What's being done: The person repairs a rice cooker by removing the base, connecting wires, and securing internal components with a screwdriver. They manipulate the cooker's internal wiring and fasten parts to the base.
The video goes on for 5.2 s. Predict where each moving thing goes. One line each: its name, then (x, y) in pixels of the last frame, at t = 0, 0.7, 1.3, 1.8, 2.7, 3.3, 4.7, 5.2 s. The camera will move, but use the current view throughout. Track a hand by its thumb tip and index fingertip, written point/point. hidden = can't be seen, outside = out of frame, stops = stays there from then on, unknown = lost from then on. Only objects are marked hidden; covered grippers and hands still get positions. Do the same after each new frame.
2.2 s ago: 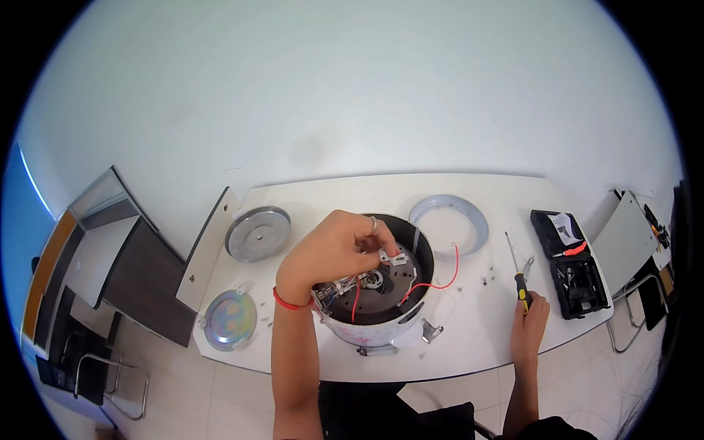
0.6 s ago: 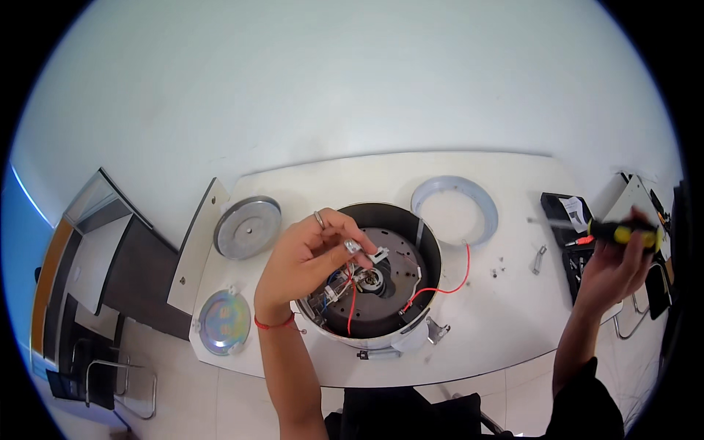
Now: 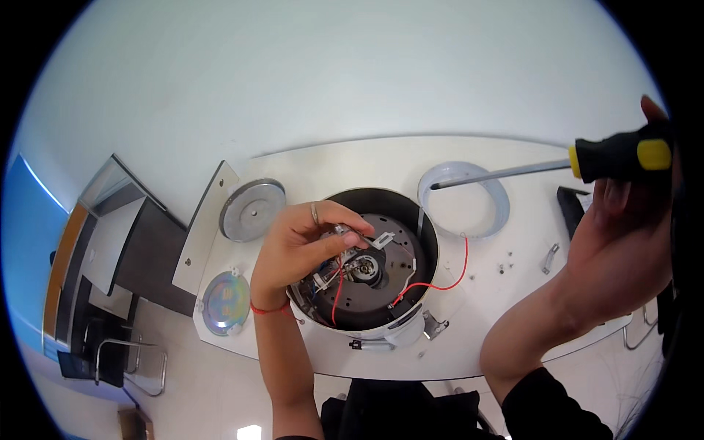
black and yellow screwdriver: (588, 161) (508, 159) (426, 181) (408, 182) (401, 181) (403, 184) (405, 185) (408, 186)
slotted metal switch lever assembly: (377, 241) (381, 250) (382, 260) stops
left hand: (354, 238)/(363, 225) (361, 253)/(351, 220) (367, 256)/(360, 231) (364, 253)/(360, 234) (367, 254)/(371, 235) (368, 255)/(369, 241) (374, 254)/(376, 241) (373, 256)/(375, 244)

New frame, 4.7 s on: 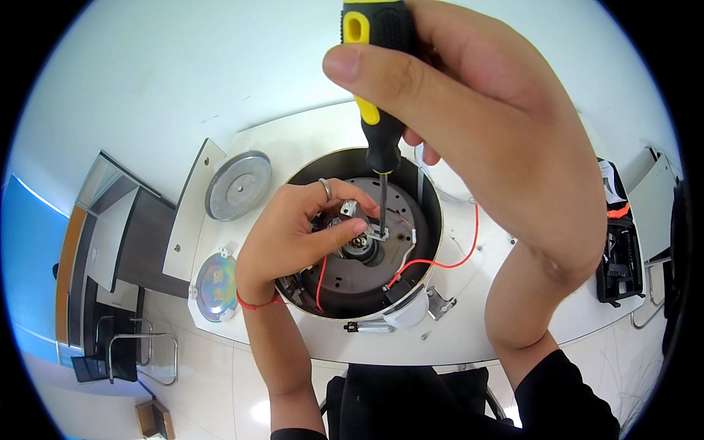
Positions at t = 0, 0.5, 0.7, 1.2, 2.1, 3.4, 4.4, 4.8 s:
black and yellow screwdriver: (382, 132) (388, 133) (400, 120) (427, 92) (420, 94) (675, 219) (569, 286) (572, 275)
left hand: (364, 225)/(366, 209) (363, 227)/(366, 212) (364, 227)/(366, 212) (358, 228)/(360, 210) (354, 230)/(359, 209) (228, 329)/(220, 313) (304, 344)/(300, 334) (349, 328)/(346, 315)
right hand: (386, 61)/(398, 41) (397, 52)/(408, 36) (432, 18)/(430, 18) outside outside unknown

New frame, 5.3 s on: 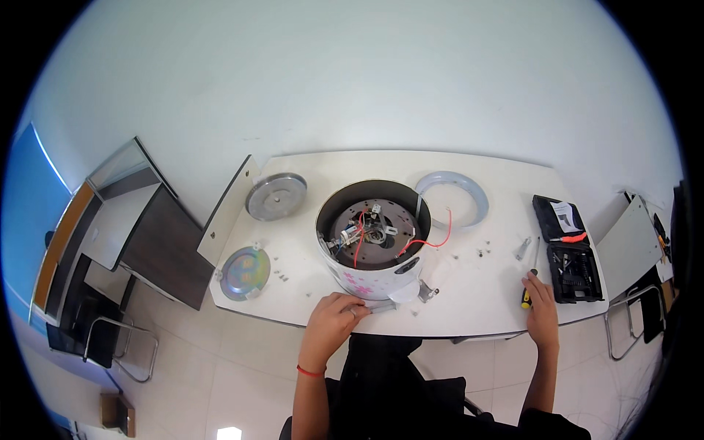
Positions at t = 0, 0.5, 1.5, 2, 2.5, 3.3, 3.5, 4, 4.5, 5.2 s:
metal support bracket: (377, 308) (395, 286) (373, 222) (370, 229) (369, 229) (373, 220) (372, 219) (372, 223) stops
left hand: (362, 317)/(364, 311) (378, 305)/(384, 298) (341, 274)/(326, 250) (351, 279)/(334, 255) stops
right hand: (537, 308)/(526, 283) (456, 288)/(451, 255) (380, 223)/(378, 219) (373, 232)/(369, 224) (372, 228)/(371, 223) (379, 227)/(377, 208) (380, 223)/(381, 208) (379, 223)/(376, 211) (381, 223)/(377, 211) (378, 225)/(376, 217)

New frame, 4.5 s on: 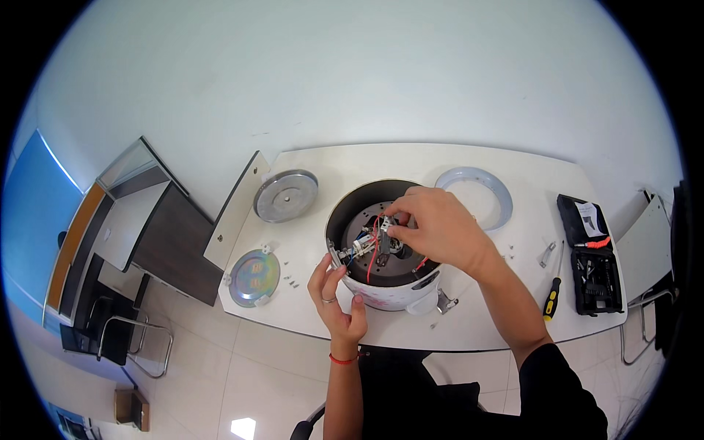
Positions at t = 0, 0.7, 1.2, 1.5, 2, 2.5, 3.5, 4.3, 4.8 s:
metal support bracket: (546, 254) (546, 254) (546, 254) (546, 254) (546, 254) (546, 254) (454, 152) (383, 195) (386, 196)
left hand: (360, 292)/(341, 265) (359, 291)/(339, 265) (359, 291)/(340, 264) (358, 291)/(340, 264) (359, 291)/(340, 263) (358, 292)/(335, 264) (309, 271)/(296, 243) (349, 213)/(371, 198) (345, 216)/(369, 202)
right hand: (396, 229)/(392, 216) (393, 232)/(391, 223) (395, 235)/(388, 219) (393, 236)/(393, 223) (398, 229)/(399, 216) (561, 224)/(558, 215) (474, 157)/(463, 145) (400, 191)/(391, 185) (396, 186)/(390, 186)

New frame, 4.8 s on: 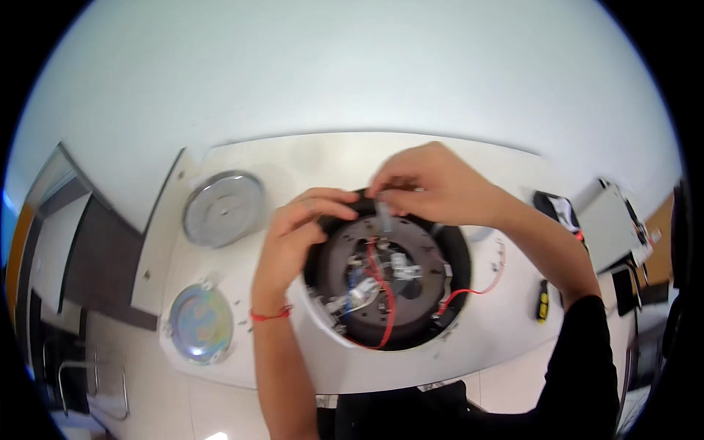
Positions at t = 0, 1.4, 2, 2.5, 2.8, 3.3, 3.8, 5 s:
metal support bracket: (384, 214) (379, 209) (390, 217) (394, 210) (382, 201) (371, 207) (374, 205) (376, 202)
left hand: (318, 241)/(352, 219) (322, 235)/(351, 217) (323, 239)/(351, 216) (341, 259)/(360, 202) (341, 263)/(358, 204) (338, 258)/(356, 203) (334, 254)/(354, 203) (339, 252)/(356, 203)
right hand: (390, 197)/(380, 195) (380, 192)/(371, 196) (393, 198)/(382, 210) (411, 212)/(408, 216) (383, 187)/(374, 188) (369, 191)/(363, 194) (373, 189)/(368, 190) (378, 185)/(373, 188)

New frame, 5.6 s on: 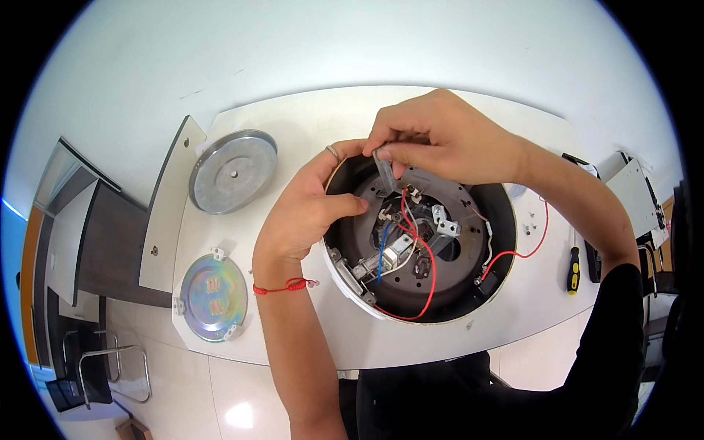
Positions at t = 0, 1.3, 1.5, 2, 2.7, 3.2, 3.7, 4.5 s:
black and yellow screwdriver: (574, 260) (574, 260) (574, 260) (574, 260) (574, 260) (574, 260) (574, 260) (561, 250)
metal support bracket: (439, 221) (429, 228) (425, 227) (421, 229) (414, 227) (415, 228) (422, 230) (406, 207)
metal support bracket: (385, 172) (389, 204) (389, 204) (389, 204) (404, 201) (404, 201) hidden hidden
left hand: (363, 204)/(373, 148) (408, 226)/(398, 177) (414, 227)/(395, 180) (404, 225)/(398, 193) (401, 218)/(386, 211) (400, 218)/(383, 209) (409, 229)/(405, 193) (422, 216)/(393, 211)
right hand: (390, 156)/(382, 157) (452, 239)/(421, 189) (445, 236)/(419, 193) (440, 229)/(436, 208) (438, 224)/(443, 213) (436, 225)/(444, 210) (479, 233)/(468, 193) (554, 266)/(570, 251)

